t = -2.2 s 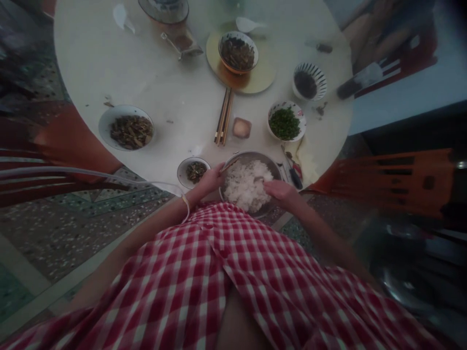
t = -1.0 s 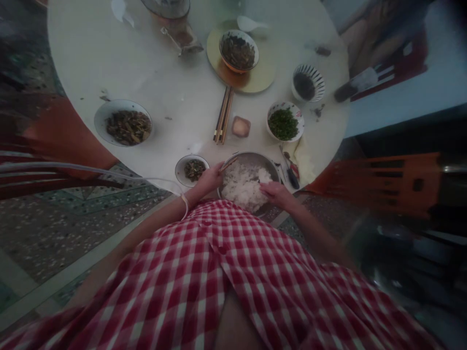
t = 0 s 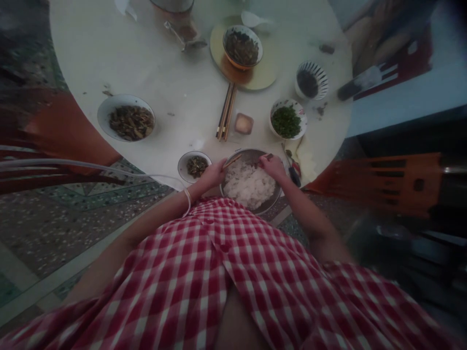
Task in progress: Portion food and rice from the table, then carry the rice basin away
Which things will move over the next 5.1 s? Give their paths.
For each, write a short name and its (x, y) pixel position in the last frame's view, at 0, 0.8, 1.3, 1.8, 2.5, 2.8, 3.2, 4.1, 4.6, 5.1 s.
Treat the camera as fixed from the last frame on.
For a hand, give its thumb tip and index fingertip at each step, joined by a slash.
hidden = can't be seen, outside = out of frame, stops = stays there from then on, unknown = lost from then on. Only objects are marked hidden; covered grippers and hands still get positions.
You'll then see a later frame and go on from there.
metal spoon: (259, 162) (250, 168) (245, 171) (222, 165) (253, 164) (254, 162) (245, 163) (247, 164) (202, 171) (264, 163)
pair of light wooden chopsticks: (229, 162) (230, 160) (229, 160) (223, 160) (214, 161) (226, 169) (226, 167) (192, 148) (169, 152) (221, 165)
right hand: (261, 158)/(258, 163) (252, 164)/(248, 167) (246, 165)/(244, 167) (228, 167)/(220, 167) (258, 163)/(253, 163) (257, 159)/(253, 160) (246, 161)/(242, 163) (251, 153)/(248, 160) (200, 180)/(195, 179) (262, 159)/(259, 161)

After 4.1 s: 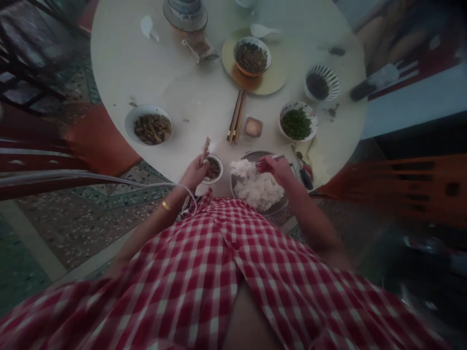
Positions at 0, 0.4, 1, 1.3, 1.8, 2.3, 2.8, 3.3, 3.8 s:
metal spoon: (257, 165) (214, 172) (274, 164) (271, 167) (256, 172) (257, 169) (220, 172) (251, 168) (213, 178)
pair of light wooden chopsticks: (205, 151) (184, 154) (232, 166) (239, 167) (238, 165) (210, 154) (188, 159) (195, 158) (196, 156)
left hand: (208, 163)/(209, 155) (189, 165)/(189, 156) (229, 174)/(233, 173) (232, 177)/(238, 171) (232, 176)/(236, 172) (214, 164)/(216, 158) (192, 168)/(194, 162) (193, 168)/(199, 165) (196, 165)/(202, 162)
right hand: (261, 153)/(258, 161) (212, 180)/(207, 179) (272, 160)/(269, 163) (269, 163)/(266, 166) (255, 170)/(251, 175) (264, 162)/(257, 167) (226, 178)/(221, 174) (260, 175)/(255, 174) (215, 184)/(210, 180)

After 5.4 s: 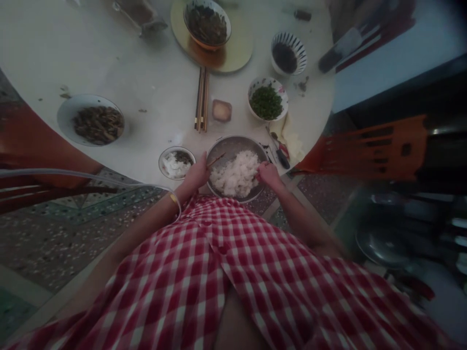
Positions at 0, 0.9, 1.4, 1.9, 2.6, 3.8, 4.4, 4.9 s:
metal spoon: (258, 172) (264, 168) (249, 154) (261, 168) (243, 168) (238, 159) (253, 160) (255, 162)
right hand: (259, 162)/(257, 172) (268, 160)/(267, 165) (249, 144)/(246, 150) (263, 167)/(262, 170) (243, 158)/(237, 166) (238, 151)/(240, 157) (257, 167)/(252, 163) (259, 166)/(255, 167)

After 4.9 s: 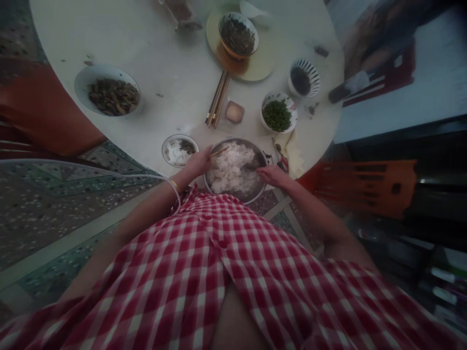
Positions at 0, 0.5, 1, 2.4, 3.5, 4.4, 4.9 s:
metal spoon: (255, 168) (250, 179) (247, 185) (250, 177) (252, 178) (194, 156) (245, 164)
pair of light wooden chopsticks: (217, 153) (217, 152) (217, 152) (219, 151) (216, 151) (161, 150) (174, 152)
left hand: (209, 159)/(212, 147) (209, 159)/(211, 147) (210, 159)/(212, 147) (210, 158)/(213, 145) (210, 157)/(209, 143) (160, 158)/(163, 152) (174, 159)/(178, 154)
right hand: (258, 173)/(254, 173) (255, 179)/(252, 181) (252, 183)/(248, 186) (254, 180)/(249, 183) (251, 175)/(249, 181) (196, 166)/(188, 163) (257, 172)/(249, 171)

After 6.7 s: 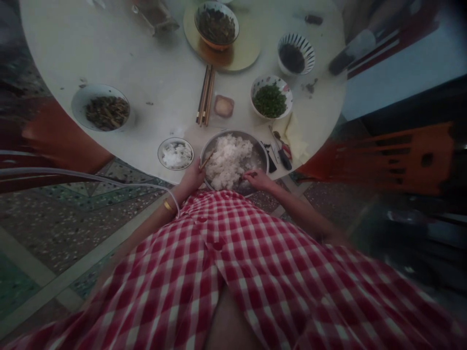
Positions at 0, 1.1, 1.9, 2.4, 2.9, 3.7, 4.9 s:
metal spoon: (245, 175) (216, 157) (188, 158) (195, 147) (251, 169) hidden hidden
pair of light wooden chopsticks: (206, 161) (179, 151) (176, 159) (173, 162) (170, 159) (163, 152) (121, 142)
white bowl of stir-fried strips: (102, 109) (102, 109) (102, 109) (102, 109) (102, 109) (102, 109) (117, 128)
left hand: (204, 172)/(206, 161) (178, 158)/(178, 155) (170, 171)/(172, 160) (166, 173)/(170, 163) unknown
right hand: (245, 176)/(242, 180) (223, 156)/(218, 161) (193, 161)/(187, 161) (206, 159)/(199, 157) (259, 180)/(253, 170) (163, 161)/(160, 153) (116, 148)/(122, 143)

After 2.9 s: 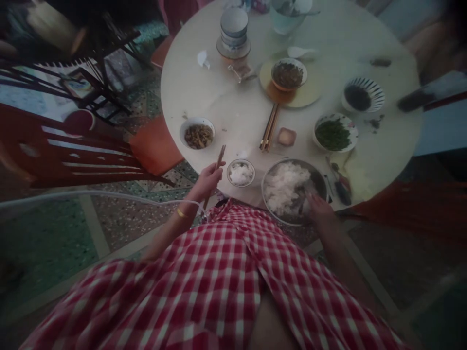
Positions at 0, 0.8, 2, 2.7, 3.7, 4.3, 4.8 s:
pair of light wooden chopsticks: (238, 175) (245, 171) (216, 160) (219, 191) (234, 205) (242, 198) (240, 198)
white bowl of stir-fried strips: (198, 134) (198, 134) (204, 147) (215, 160) (216, 158) (200, 135) (196, 136)
right hand: (311, 208)/(305, 196) (245, 179)/(242, 172) (214, 164)/(215, 160) (221, 191)/(219, 186) (229, 208)/(232, 201) (245, 190)/(242, 189) (237, 193)/(235, 192)

